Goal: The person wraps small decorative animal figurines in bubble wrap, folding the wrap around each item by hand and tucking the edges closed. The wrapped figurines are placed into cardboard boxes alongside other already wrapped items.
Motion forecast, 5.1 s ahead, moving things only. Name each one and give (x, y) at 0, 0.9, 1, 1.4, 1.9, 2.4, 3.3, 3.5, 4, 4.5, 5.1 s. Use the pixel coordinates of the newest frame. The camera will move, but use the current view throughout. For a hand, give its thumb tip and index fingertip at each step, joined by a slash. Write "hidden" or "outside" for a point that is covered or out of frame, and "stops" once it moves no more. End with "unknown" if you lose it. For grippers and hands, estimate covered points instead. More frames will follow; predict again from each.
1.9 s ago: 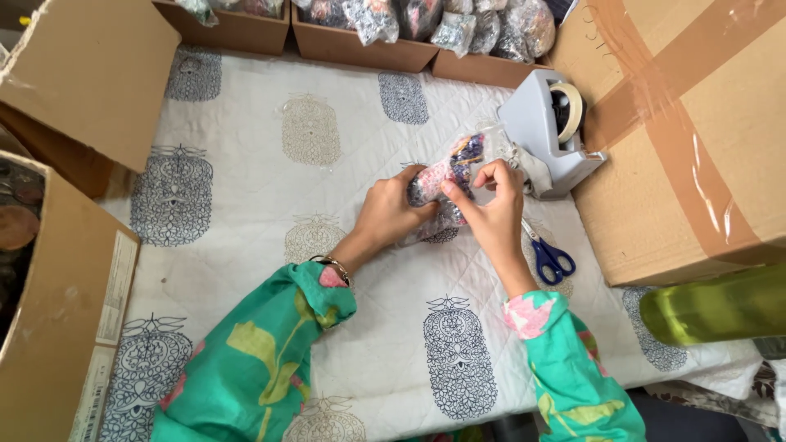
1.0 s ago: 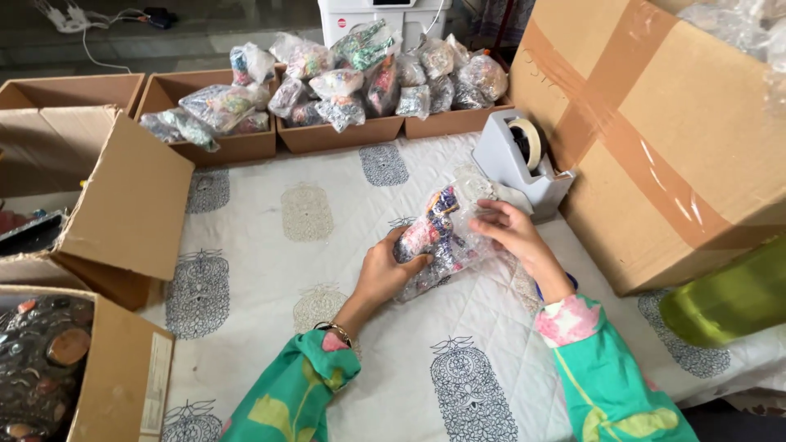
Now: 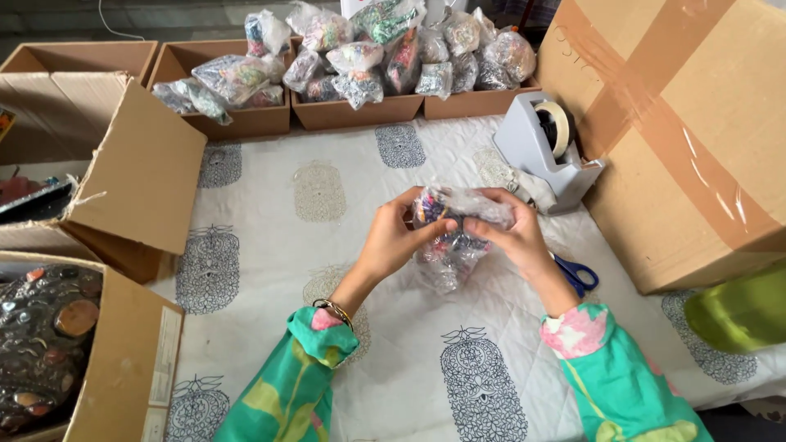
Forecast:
bubble-wrapped blue and pink animal figurine: (454, 233) (449, 217) (453, 209) (452, 212) (459, 234) (441, 235) (452, 238) (454, 234) (453, 240) stops
left hand: (454, 231)/(447, 208) (426, 199)/(401, 184) (436, 210)/(429, 201) (458, 253)/(447, 221) (462, 237)/(444, 213) (433, 213)/(429, 204) (452, 222)/(442, 210) (445, 223)/(442, 211) (441, 228)/(443, 221) (445, 224)/(450, 208) (440, 234)/(449, 225)
right hand: (468, 229)/(472, 202) (462, 237)/(463, 206) (468, 230)/(464, 209) (458, 238)/(464, 205) (493, 204)/(490, 194) (461, 226)/(464, 213) (465, 227)/(470, 216) (464, 223)/(489, 200) (479, 226)/(475, 206) (478, 219)/(481, 211) (476, 225)/(472, 200)

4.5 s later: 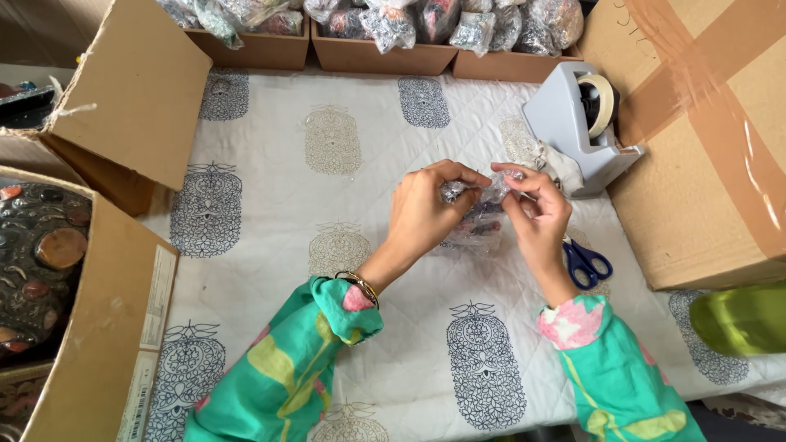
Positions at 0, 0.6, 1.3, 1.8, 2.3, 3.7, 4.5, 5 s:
bubble-wrapped blue and pink animal figurine: (479, 211) (481, 216) (475, 213) (480, 213) (480, 212) (484, 209) (485, 208) (495, 215)
left hand: (475, 194)/(483, 177) (468, 204)/(480, 195) (469, 195)/(476, 186) (465, 190)/(462, 167) (460, 178)/(460, 161) (446, 178)/(455, 155) (450, 172)/(444, 163) (480, 235)/(506, 182)
right hand: (506, 193)/(513, 185) (505, 199)/(506, 171) (511, 193)/(504, 180) (515, 189)/(509, 176) (515, 189)/(508, 176) (502, 191)/(512, 182) (508, 192)/(513, 188) (513, 214)/(509, 209)

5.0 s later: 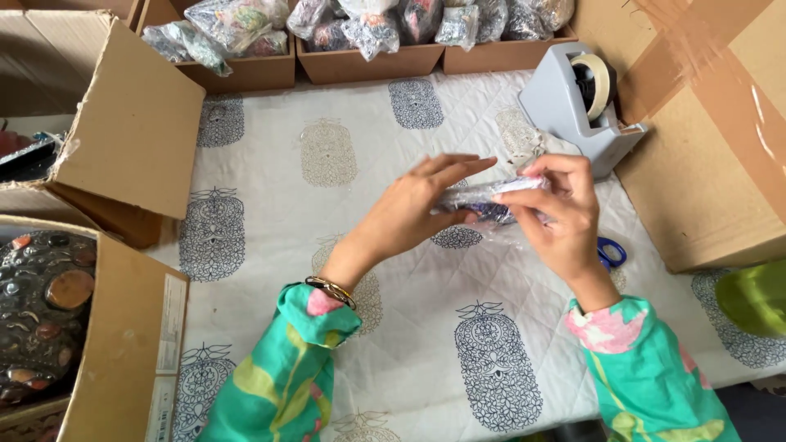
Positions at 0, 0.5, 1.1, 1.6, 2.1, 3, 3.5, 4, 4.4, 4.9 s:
bubble-wrapped blue and pink animal figurine: (486, 203) (481, 112) (489, 200) (487, 208) (489, 218) (472, 213) (483, 214) (487, 211) (468, 209) (468, 208)
left hand: (472, 225)/(492, 169) (449, 152)/(455, 137) (490, 180)/(486, 123) (460, 188)/(494, 161) (477, 208)/(509, 157) (478, 173)/(490, 159) (480, 185)/(485, 157) (497, 198)/(501, 155) (472, 184)/(477, 155) (465, 191)/(477, 165)
right hand: (506, 199)/(501, 195) (579, 160)/(590, 129) (509, 201)/(506, 161) (507, 193)/(515, 156) (508, 192)/(510, 185) (508, 190)/(503, 182) (498, 194)/(520, 164) (510, 185)/(510, 180) (488, 191)/(489, 167) (483, 194)/(500, 157)

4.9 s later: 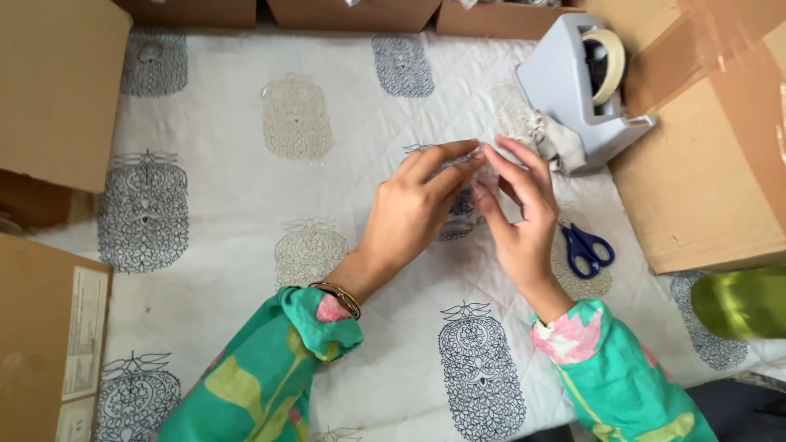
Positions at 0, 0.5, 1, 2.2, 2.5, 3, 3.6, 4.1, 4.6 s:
bubble-wrapped blue and pink animal figurine: (462, 203) (446, 194) (440, 201) (478, 203) (470, 205) (476, 203) (462, 194) (453, 186) (464, 186)
left hand: (460, 183)/(477, 154) (465, 184)/(453, 149) (448, 174)/(443, 163) (470, 200)/(472, 169) (459, 190)/(476, 167) (477, 206)/(483, 155) (472, 184)/(467, 152) (468, 160)/(462, 136) (479, 175)/(471, 142)
right hand: (480, 187)/(504, 147) (476, 182)/(478, 159) (466, 200)/(473, 151) (500, 182)/(494, 165) (484, 192)/(487, 172) (493, 180)/(494, 176) (490, 182)/(504, 168) (480, 179)/(483, 163) (488, 182)/(493, 173)

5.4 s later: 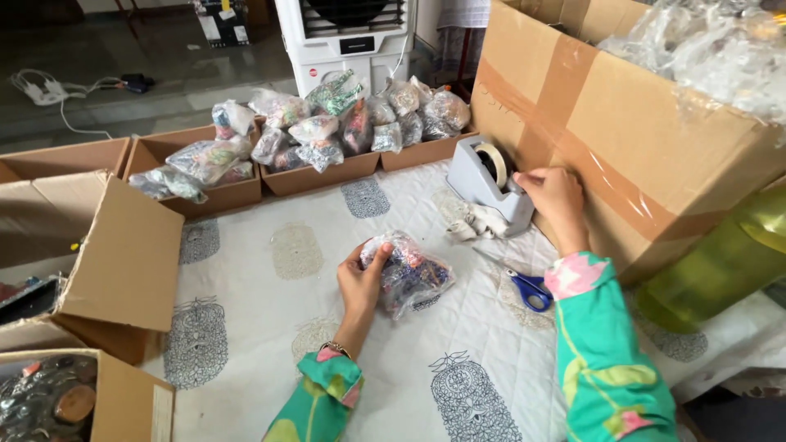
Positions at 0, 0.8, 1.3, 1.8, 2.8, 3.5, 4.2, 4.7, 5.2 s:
bubble-wrapped blue and pink animal figurine: (408, 275) (406, 276) (406, 274) (405, 275) (416, 284) (417, 286) (425, 284) (410, 271) (435, 236)
left hand: (390, 243)/(382, 241) (386, 249)/(376, 245) (386, 246)/(375, 243) (385, 247)/(374, 243) (415, 262)/(405, 245) (420, 265)/(406, 244) (412, 259)/(399, 247) (384, 249)/(382, 249) (383, 238)/(376, 234)
right hand: (519, 177)/(527, 175) (520, 181)/(522, 172) (533, 196)/(545, 198) (531, 213)/(545, 209) (428, 246)/(440, 236) (421, 247)/(442, 241) (441, 228)/(439, 243) (468, 213)/(440, 227) (449, 231)/(448, 217)

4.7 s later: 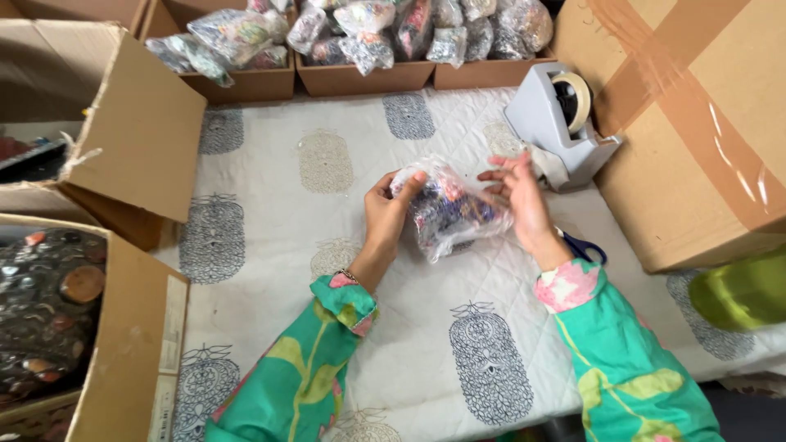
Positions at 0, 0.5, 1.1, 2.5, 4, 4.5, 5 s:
bubble-wrapped blue and pink animal figurine: (450, 209) (488, 175) (452, 202) (444, 218) (444, 229) (431, 195) outside
left hand: (426, 179)/(422, 178) (430, 167)/(421, 160) (451, 180)/(447, 170) (427, 164)/(461, 170) (440, 206)/(431, 152) (425, 172)/(426, 171) outside
right hand: (533, 155)/(493, 165) (506, 172)/(507, 156) (470, 204)/(480, 167) (473, 201)/(478, 179) (472, 208)/(482, 193) (472, 200)/(472, 180) (456, 214)/(457, 191)

